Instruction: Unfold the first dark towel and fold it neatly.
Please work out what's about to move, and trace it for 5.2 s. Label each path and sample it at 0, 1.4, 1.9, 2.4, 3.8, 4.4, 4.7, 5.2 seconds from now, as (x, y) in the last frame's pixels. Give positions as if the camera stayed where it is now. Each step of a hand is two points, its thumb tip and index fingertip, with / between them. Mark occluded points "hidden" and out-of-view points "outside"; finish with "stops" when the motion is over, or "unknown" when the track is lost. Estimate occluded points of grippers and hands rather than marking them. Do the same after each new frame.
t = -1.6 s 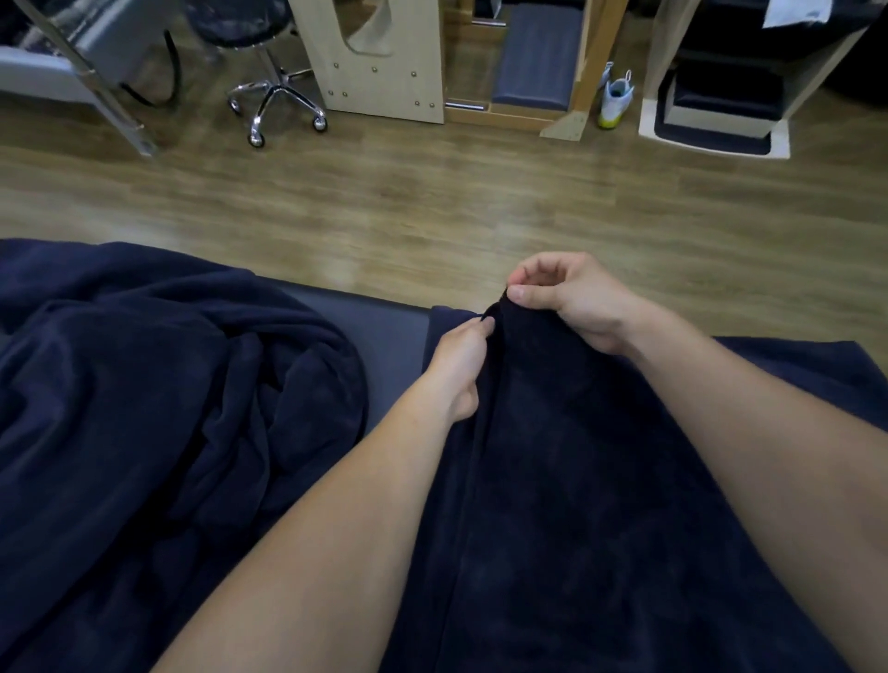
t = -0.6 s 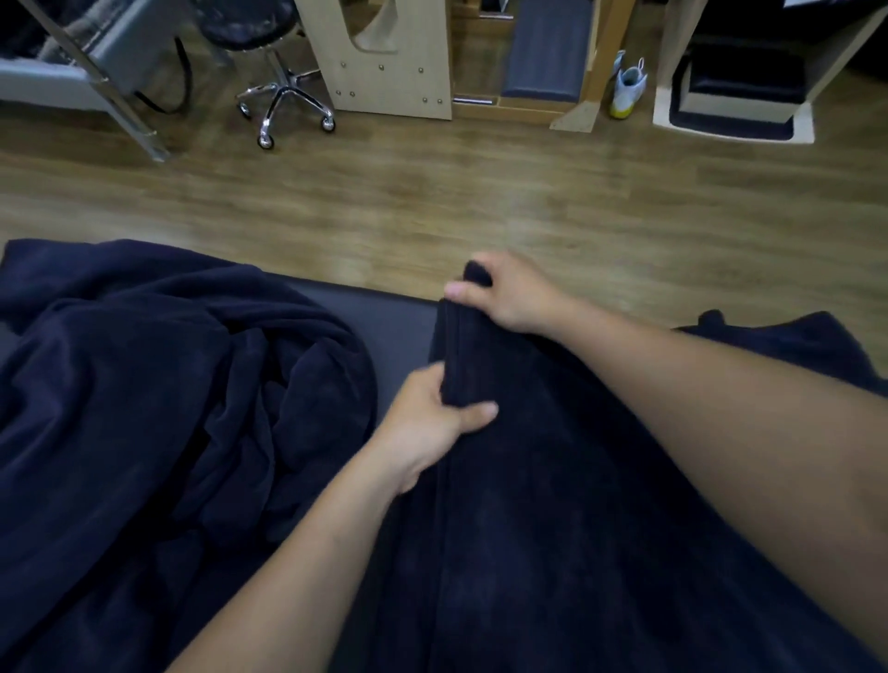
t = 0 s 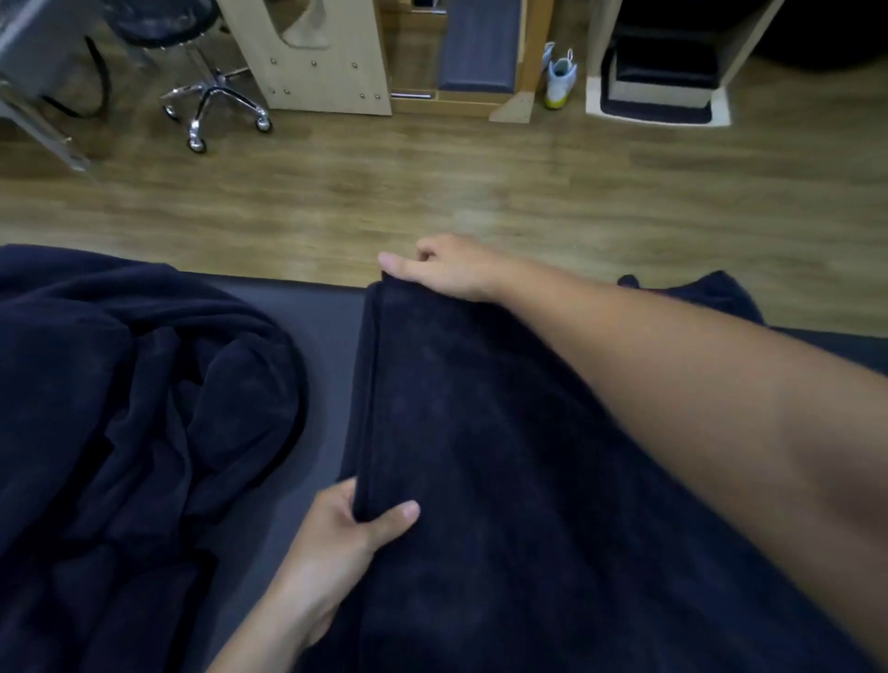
dark navy towel: (541, 513) outside outside outside (532, 670) outside outside hidden
left hand: (420, 511)/(422, 491) (402, 626)/(366, 663) outside outside outside outside outside unknown
right hand: (379, 262)/(422, 281) (703, 488)/(702, 424) outside/(691, 620) outside outside outside outside unknown

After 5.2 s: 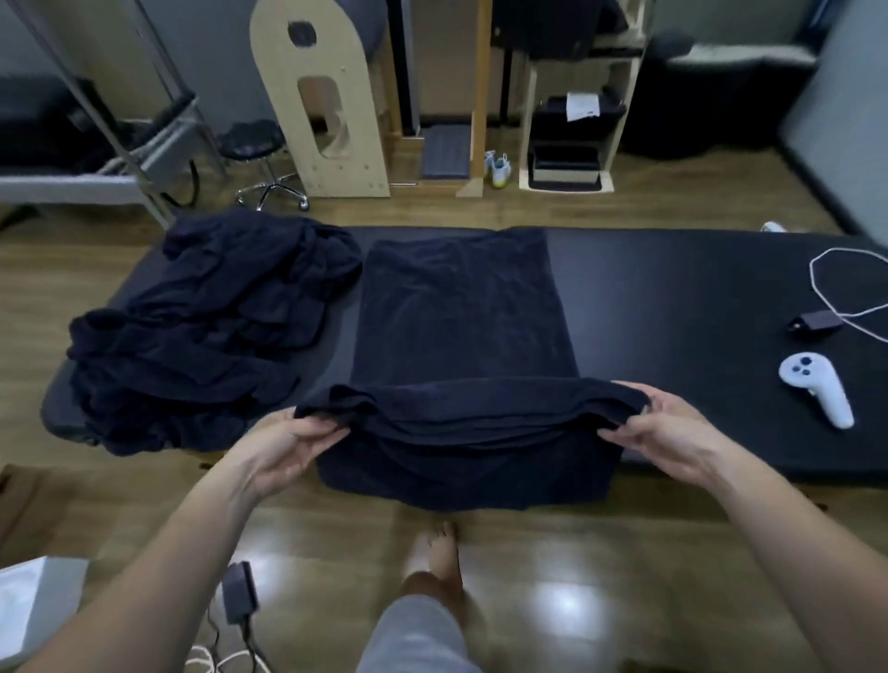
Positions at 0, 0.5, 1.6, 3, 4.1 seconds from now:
dark navy towel: (465, 375) (458, 327) (461, 342) (461, 339) (472, 403)
left hand: (328, 436)/(336, 408) (356, 367)/(360, 361) (350, 422)/(354, 411) (396, 346)/(380, 350) (335, 475)/(356, 447)
right hand: (622, 449)/(602, 395) (554, 347)/(555, 353) (580, 429)/(585, 431) (516, 349)/(527, 350) (635, 465)/(615, 444)

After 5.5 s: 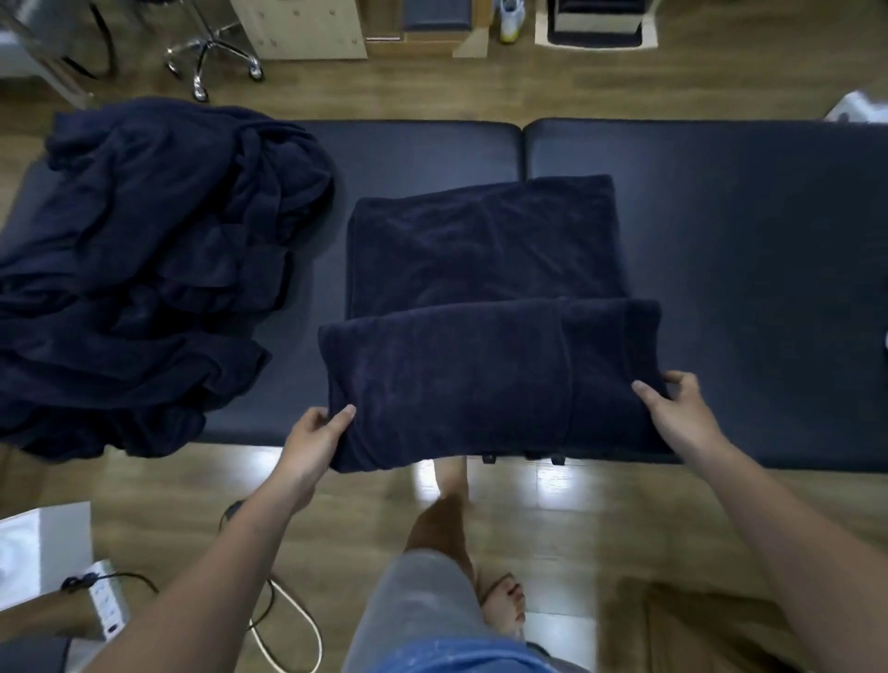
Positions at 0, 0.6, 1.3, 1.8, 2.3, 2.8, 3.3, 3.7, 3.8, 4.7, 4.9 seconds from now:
dark navy towel: (488, 326) (516, 473) (514, 377) (518, 383) (519, 374) (517, 374) (514, 371) (513, 365) stops
left hand: (351, 405)/(344, 426) (303, 459)/(324, 462) (428, 359)/(391, 330) (343, 400)/(331, 419) (307, 389)/(302, 408) (368, 299)/(363, 319) (361, 269)/(360, 285) (347, 275)/(335, 279) (410, 303)/(389, 280) (434, 289)/(428, 275) (443, 297)/(435, 269)
right hand: (636, 380)/(660, 378) (725, 488)/(731, 504) (660, 376)/(665, 385) (660, 463)/(668, 470) (679, 431)/(693, 440) (676, 322)/(677, 347) (692, 309)/(686, 333) (717, 312)/(712, 337) (663, 329)/(673, 347) (625, 311)/(624, 310) (624, 308)/(626, 311)

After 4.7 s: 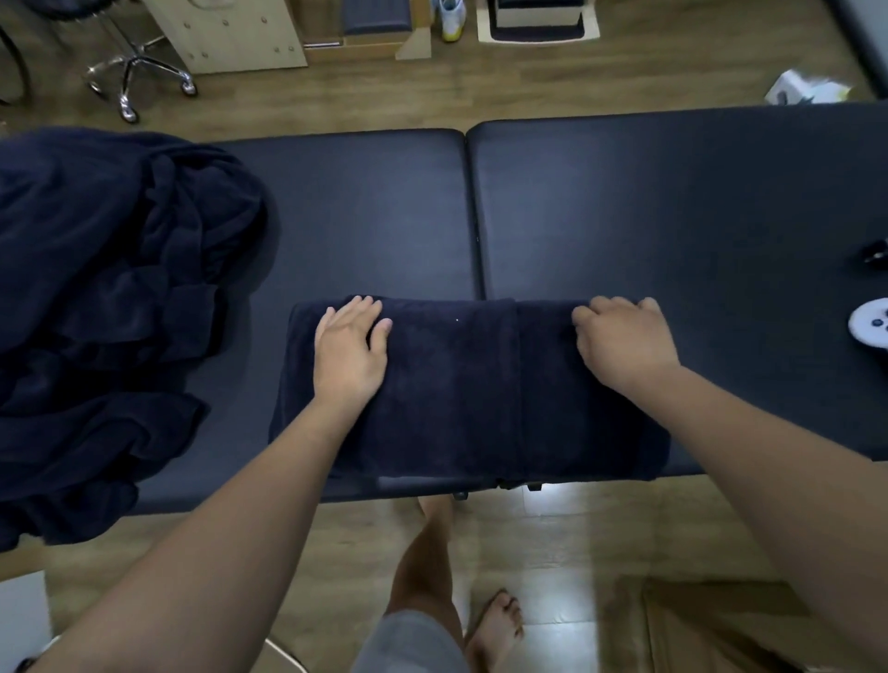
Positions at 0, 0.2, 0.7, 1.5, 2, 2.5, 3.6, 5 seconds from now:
left hand: (380, 319)/(374, 302) (390, 326)/(380, 296) (339, 302)/(335, 303) (294, 281)/(291, 306) (276, 429)/(285, 440) (261, 459)/(258, 470) (366, 460)/(377, 481) (333, 427)/(346, 451)
right hand: (585, 323)/(585, 321) (584, 321)/(587, 322) (620, 314)/(619, 319) (652, 302)/(645, 311) (676, 440)/(669, 440) (678, 475)/(695, 479) (604, 446)/(597, 448) (626, 433)/(611, 451)

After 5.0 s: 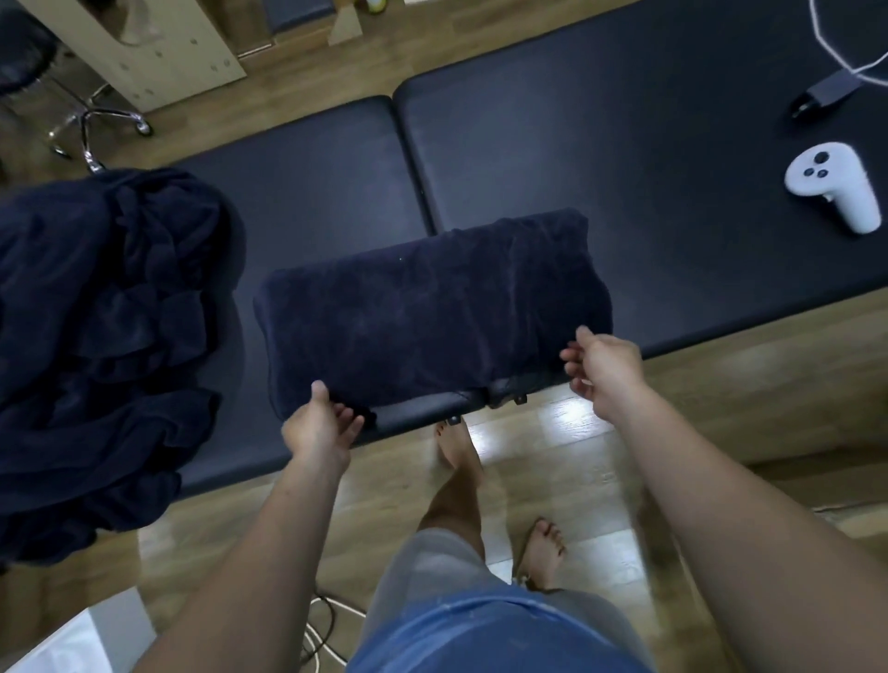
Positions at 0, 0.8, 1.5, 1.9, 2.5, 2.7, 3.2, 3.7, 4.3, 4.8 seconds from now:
dark navy towel: (433, 312) (438, 294) (436, 264) (436, 280) (427, 293) (427, 284) (416, 286) (425, 298) (434, 300) (428, 318)
left hand: (324, 382)/(339, 399) (321, 296)/(300, 294) (407, 267)/(391, 238) (310, 263)/(304, 267) (344, 266)/(348, 274) (334, 265)/(336, 274) (354, 274)/(349, 289) (274, 302)/(274, 313) (337, 305)/(335, 287) (334, 335)/(310, 345)
right hand: (579, 327)/(569, 346) (595, 221)/(591, 243) (503, 221)/(515, 199) (555, 188)/(568, 188) (544, 210)/(553, 221) (565, 200)/(574, 215) (471, 239)/(490, 246) (588, 206)/(592, 220) (595, 180)/(589, 203) (562, 273)/(581, 278)

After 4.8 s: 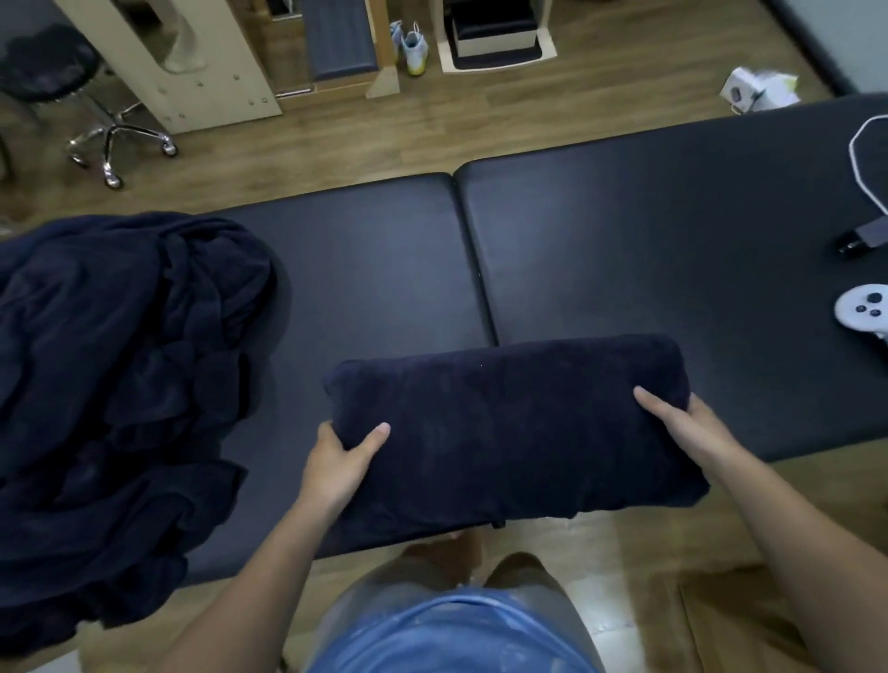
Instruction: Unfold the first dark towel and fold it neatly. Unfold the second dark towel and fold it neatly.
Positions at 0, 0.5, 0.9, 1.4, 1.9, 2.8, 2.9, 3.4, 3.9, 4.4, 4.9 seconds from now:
dark navy towel: (511, 434) outside outside outside outside outside outside hidden hidden hidden hidden
dark navy towel: (118, 409) (118, 409) (118, 409) (118, 409) (118, 409) (118, 409) (118, 409) (118, 409) (118, 409) (118, 409) (194, 362)
left hand: (387, 425)/(355, 427) (528, 538)/(521, 528) outside outside outside outside outside outside outside outside outside
right hand: (632, 386)/(643, 388) (842, 660)/(877, 650) outside outside outside outside outside outside outside outside (11, 414)/outside

